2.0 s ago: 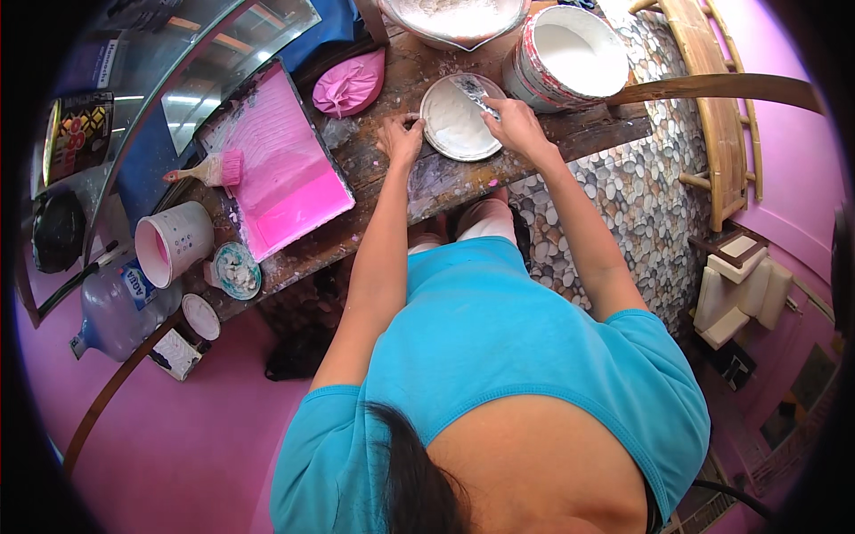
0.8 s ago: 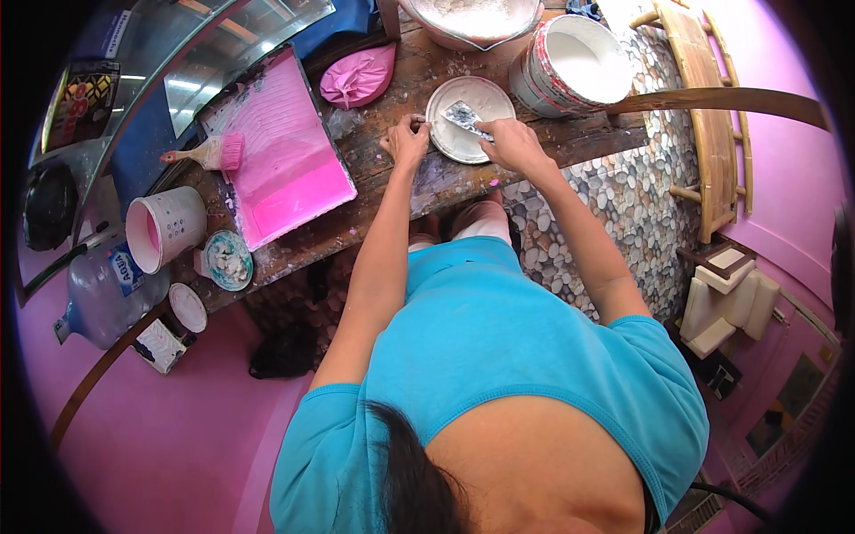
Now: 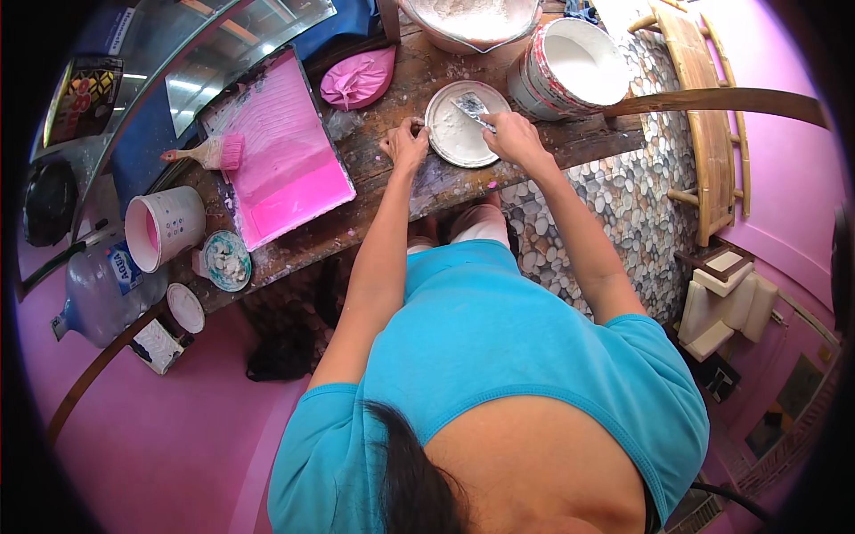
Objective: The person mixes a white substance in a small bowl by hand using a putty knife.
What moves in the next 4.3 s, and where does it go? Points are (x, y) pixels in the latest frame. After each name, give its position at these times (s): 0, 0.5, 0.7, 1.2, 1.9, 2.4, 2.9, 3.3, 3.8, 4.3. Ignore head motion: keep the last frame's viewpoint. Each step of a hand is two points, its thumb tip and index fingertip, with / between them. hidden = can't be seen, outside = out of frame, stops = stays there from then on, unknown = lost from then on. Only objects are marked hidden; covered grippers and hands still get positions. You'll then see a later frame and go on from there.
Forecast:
metal putty knife: (482, 119) (477, 135) (493, 142) (485, 169) (475, 181) (492, 189) (492, 196) (506, 197) (505, 199) (499, 197)
shallow round white bowl: (468, 124) (466, 126) (465, 128) (458, 143) (458, 155) stops
left hand: (428, 128)/(421, 124) (426, 131)/(418, 127) (426, 139)/(419, 135) (415, 152)/(411, 137) (417, 167)/(410, 154) stops
right hand: (487, 129)/(483, 116) (484, 149)/(481, 133) (500, 163)/(498, 146) (496, 189)/(491, 171) (476, 204)/(475, 184) (500, 208)/(495, 188) (500, 216)/(496, 196) (511, 218)/(509, 203) (507, 216)/(507, 201) (502, 214)/(502, 198)

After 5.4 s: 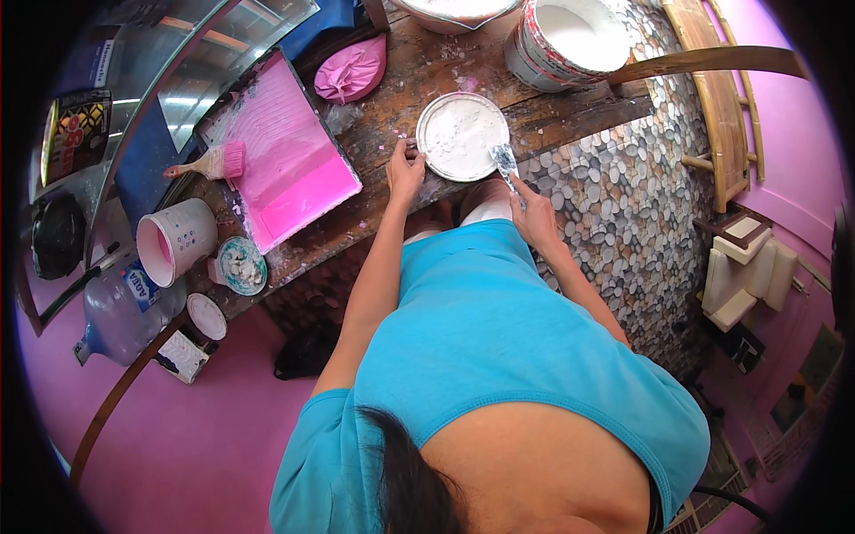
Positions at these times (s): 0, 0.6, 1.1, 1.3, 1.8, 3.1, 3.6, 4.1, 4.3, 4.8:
metal putty knife: (510, 175) (512, 146) (503, 160) (509, 161) (504, 166) (494, 160) (487, 153) (478, 160) (474, 149) (466, 157)
left hand: (423, 154)/(416, 142) (424, 153)/(414, 140) (422, 154)/(406, 127) (423, 156)/(409, 127) (427, 158)/(408, 128) (454, 179)/(408, 131) stops
right hand: (513, 193)/(513, 174) (514, 167)/(513, 146) (510, 169)/(500, 154) (517, 172)/(511, 155) (507, 177)/(503, 160) (505, 182)/(497, 161) (498, 169)/(489, 153) (489, 179)/(478, 160) (486, 169)/(475, 152) (481, 175)/(469, 157)

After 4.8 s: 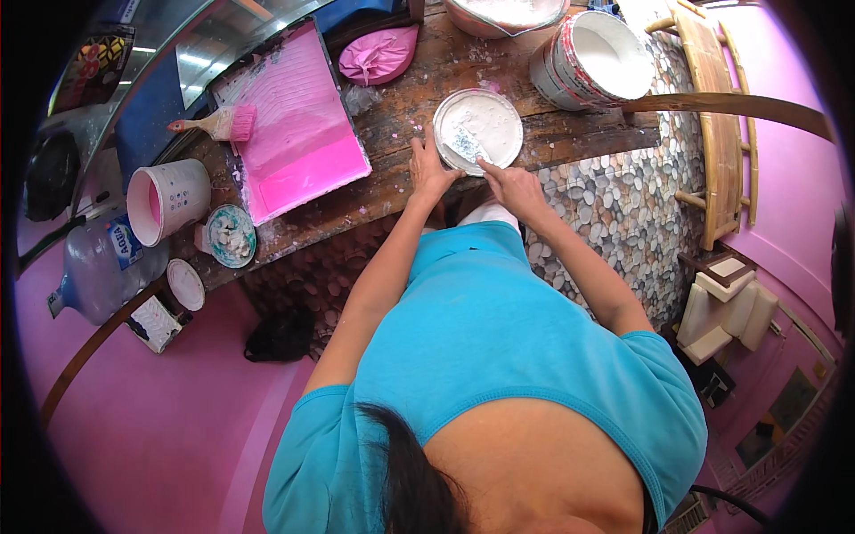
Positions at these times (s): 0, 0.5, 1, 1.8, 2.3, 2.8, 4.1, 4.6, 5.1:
metal putty knife: (477, 159) (474, 160) (486, 160) (495, 150) (496, 159) (494, 149) (495, 167) (483, 139) (487, 126)
right hand: (489, 178)/(480, 160) (484, 180)/(475, 162) (495, 181)/(487, 163) (505, 169)/(495, 154) (510, 179)/(498, 160) (508, 170)/(495, 152) (510, 182)/(496, 168) (492, 153)/(484, 141) (498, 140)/(492, 131)

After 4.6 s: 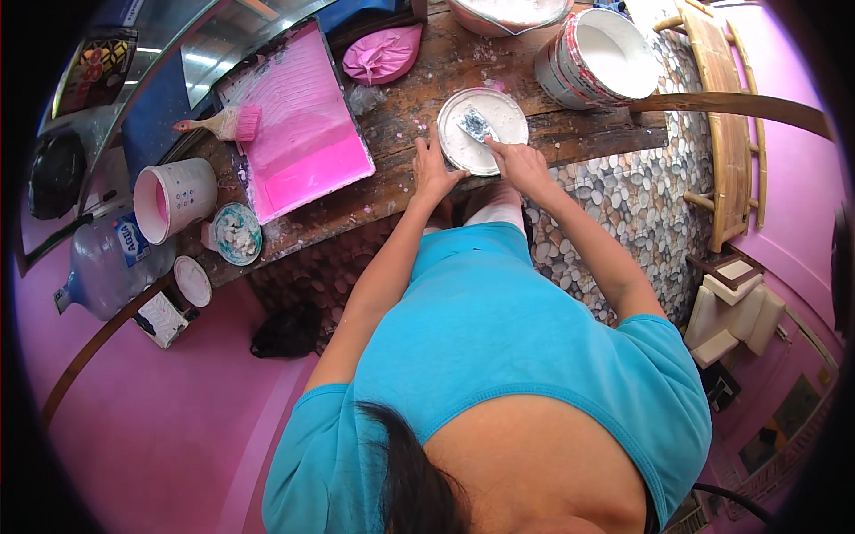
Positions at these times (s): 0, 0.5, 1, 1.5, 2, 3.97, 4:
metal putty knife: (486, 138) (490, 125) (490, 139) (480, 142) (476, 143) (482, 161) (481, 162)
right hand: (495, 152)/(487, 140) (501, 139)/(495, 130) (501, 159)/(495, 144) (490, 161)/(482, 142) (486, 162)/(479, 144) (493, 184)/(483, 163) (492, 183)/(482, 162)

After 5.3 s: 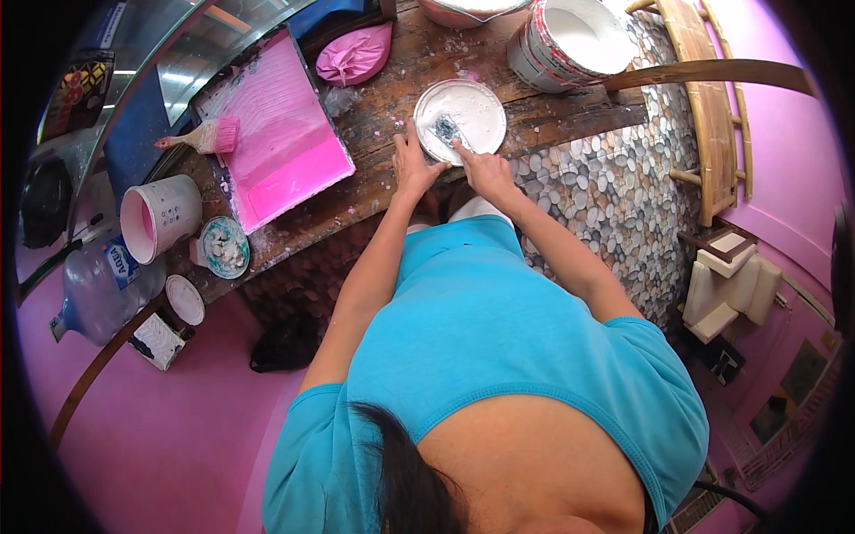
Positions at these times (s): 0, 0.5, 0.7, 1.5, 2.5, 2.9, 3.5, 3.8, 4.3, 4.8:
metal putty knife: (454, 142) (487, 147) (477, 142) (474, 123) (524, 126) (522, 120) (507, 105) (506, 102) (497, 100) (484, 121)
right hand: (471, 163)/(459, 142) (495, 162)/(485, 145) (486, 159)/(477, 142) (481, 140)/(476, 126) (536, 136)/(525, 125) (536, 127)/(523, 119) (524, 111)/(510, 104) (524, 108)/(510, 103) (518, 106)/(502, 101) (508, 123)/(491, 120)

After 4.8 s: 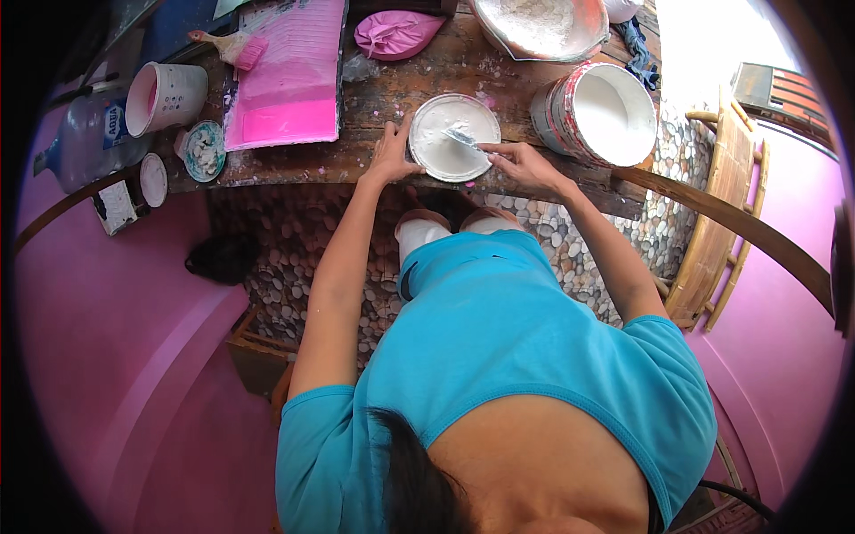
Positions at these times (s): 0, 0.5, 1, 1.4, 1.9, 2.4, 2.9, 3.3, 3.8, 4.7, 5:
metal putty knife: (474, 144) (495, 144) (506, 141) (494, 129) (473, 125) (481, 145) (501, 142) (516, 157) (511, 146) (493, 139) (511, 141)
left hand: (422, 172)/(412, 111) (419, 168)/(417, 107) (419, 168)/(425, 106) (418, 167)/(425, 106) (417, 167)/(423, 105) (419, 168)/(414, 109) (414, 148)/(404, 135) (411, 131)/(412, 118) (412, 127)/(417, 115) (407, 113)/(416, 99) (407, 114)/(412, 102)
right hand: (494, 157)/(482, 146) (511, 161)/(501, 145) (518, 154)/(510, 143) (511, 143)/(499, 132) (492, 138)/(477, 125) (498, 160)/(484, 147) (516, 163)/(506, 145) (529, 176)/(520, 159) (526, 165)/(517, 147) (511, 161)/(500, 140) (524, 170)/(522, 142)

